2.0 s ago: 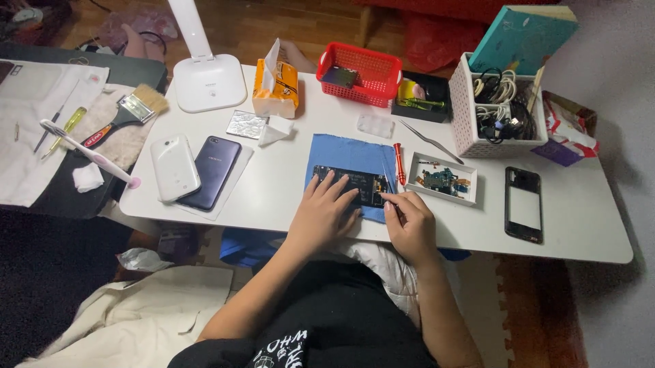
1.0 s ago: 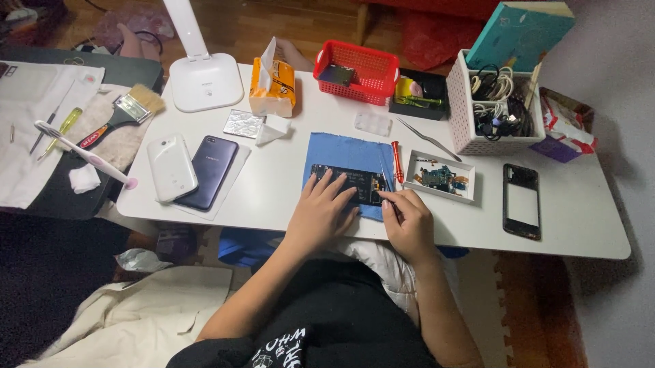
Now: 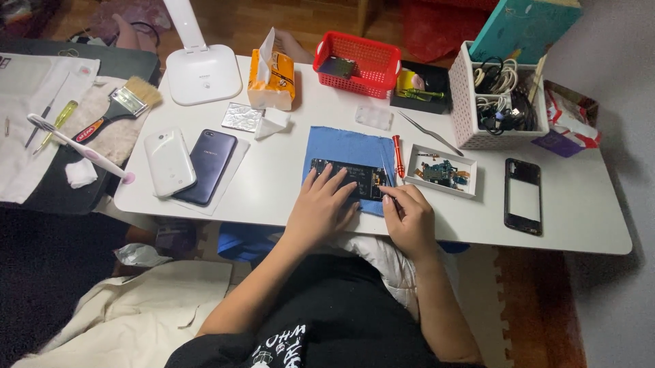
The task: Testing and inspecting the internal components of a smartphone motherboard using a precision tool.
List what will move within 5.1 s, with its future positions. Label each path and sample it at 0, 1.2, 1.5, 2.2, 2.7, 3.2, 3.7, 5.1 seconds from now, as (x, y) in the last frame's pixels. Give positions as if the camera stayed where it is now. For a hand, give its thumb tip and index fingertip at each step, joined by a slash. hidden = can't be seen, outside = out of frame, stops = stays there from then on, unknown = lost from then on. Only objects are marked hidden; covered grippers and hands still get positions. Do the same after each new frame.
thin metal precision tool with dark handle: (392, 187) (391, 187) (392, 188) (391, 186) (391, 186) (395, 192) (423, 205) (425, 212)
left hand: (356, 207)/(356, 186) (356, 208)/(356, 186) (294, 178)/(233, 147) (324, 206)/(296, 168) (281, 187)/(266, 158) (369, 223)/(374, 192) (377, 226)/(374, 190) (377, 226)/(372, 189)
right hand: (387, 194)/(380, 188) (387, 195)/(379, 189) (388, 194)/(380, 189) (387, 193)/(379, 189) (387, 194)/(379, 189) (379, 204)/(385, 182) (431, 199)/(412, 199) (446, 205)/(421, 214)

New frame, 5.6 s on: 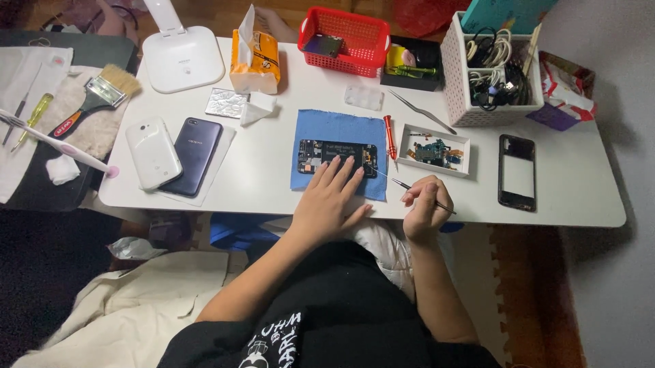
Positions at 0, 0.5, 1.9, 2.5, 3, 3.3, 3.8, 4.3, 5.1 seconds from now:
thin metal precision tool with dark handle: (416, 192) (411, 191) (406, 200) (402, 198) (390, 193) (390, 192) (378, 196) (286, 150) (282, 151)
left hand: (370, 209)/(362, 172) (369, 208)/(362, 172) (368, 209)/(362, 173) (367, 209)/(362, 173) (368, 210)/(362, 172) (368, 210)/(362, 173) (368, 209)/(366, 175) (318, 173)/(303, 141) (271, 157)/(275, 162)
right hand: (435, 183)/(411, 197) (427, 181)/(407, 202) (406, 186)/(405, 178) (404, 187)/(397, 184) (393, 186)/(383, 187) (393, 185)/(384, 185) (368, 195)/(367, 191) (381, 198)/(379, 176) (378, 196)/(375, 183)

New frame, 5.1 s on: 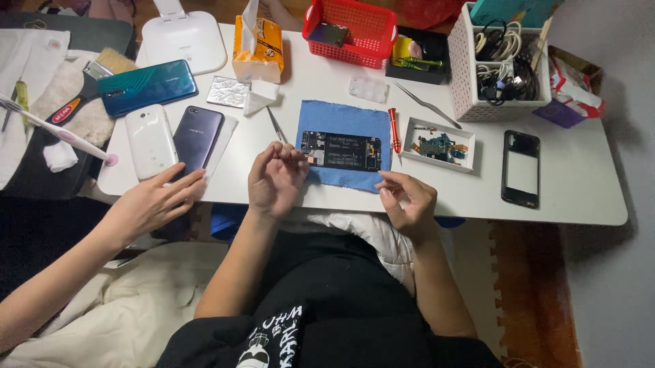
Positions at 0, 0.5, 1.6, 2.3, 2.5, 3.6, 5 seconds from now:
thin metal precision tool with dark handle: (283, 141) (286, 138) (311, 125) (326, 134) (326, 134) (317, 122) (266, 138)
left hand: (272, 147)/(276, 152) (285, 160)/(277, 156) (299, 162)/(292, 133) (289, 168)/(291, 131) (279, 159)/(292, 131) (299, 167)/(298, 134) (279, 167)/(278, 145)

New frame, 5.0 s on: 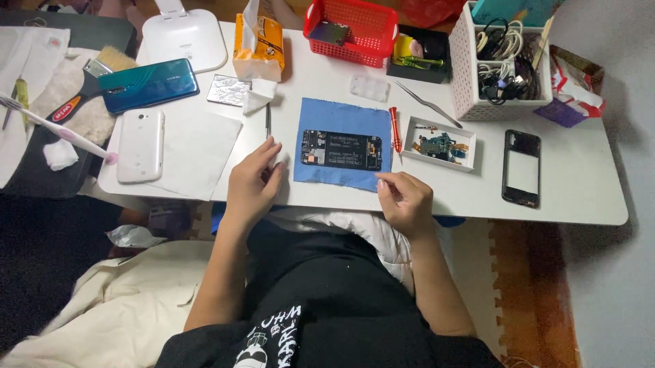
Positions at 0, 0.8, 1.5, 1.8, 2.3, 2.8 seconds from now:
thin metal precision tool with dark handle: (268, 137) (277, 138) (284, 125) (285, 125) (286, 125) (276, 130)
left hand: (281, 167)/(280, 144) (283, 169)/(288, 149) (284, 169)/(290, 152) (284, 169)/(290, 153) (287, 172)/(293, 154) (282, 171)/(286, 157)

